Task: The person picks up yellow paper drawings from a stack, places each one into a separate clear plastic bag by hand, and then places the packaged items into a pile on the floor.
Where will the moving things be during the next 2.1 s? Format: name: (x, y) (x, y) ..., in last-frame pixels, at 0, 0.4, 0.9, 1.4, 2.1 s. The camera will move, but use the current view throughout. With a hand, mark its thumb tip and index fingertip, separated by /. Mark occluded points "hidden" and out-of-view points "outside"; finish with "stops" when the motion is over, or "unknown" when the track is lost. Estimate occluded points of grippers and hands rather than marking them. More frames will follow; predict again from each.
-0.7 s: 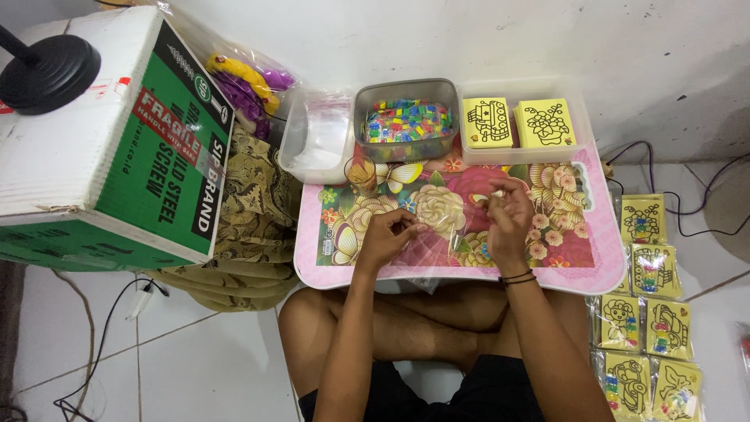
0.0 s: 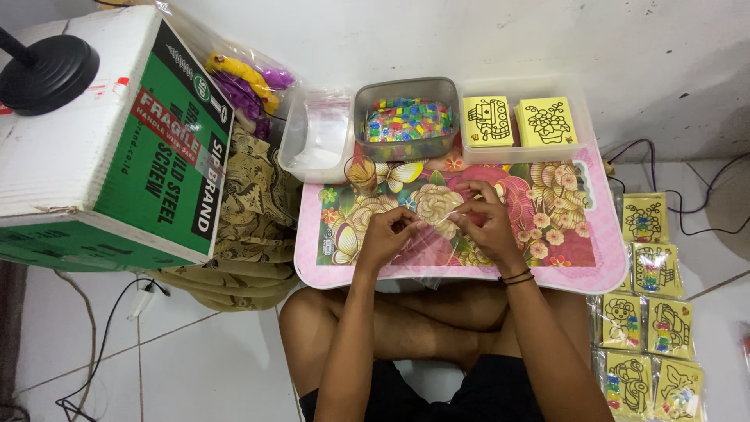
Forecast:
clear plastic bag: (429, 249) (425, 247) (425, 247) (425, 247) (437, 183)
left hand: (426, 225)/(421, 224) (424, 220)/(419, 222) (424, 221)/(418, 223) (423, 221)/(419, 223) (427, 197)/(424, 197)
right hand: (447, 217)/(450, 215) (471, 194)/(473, 186) (486, 206)/(499, 178) (484, 215)/(483, 188) (478, 200)/(457, 197)

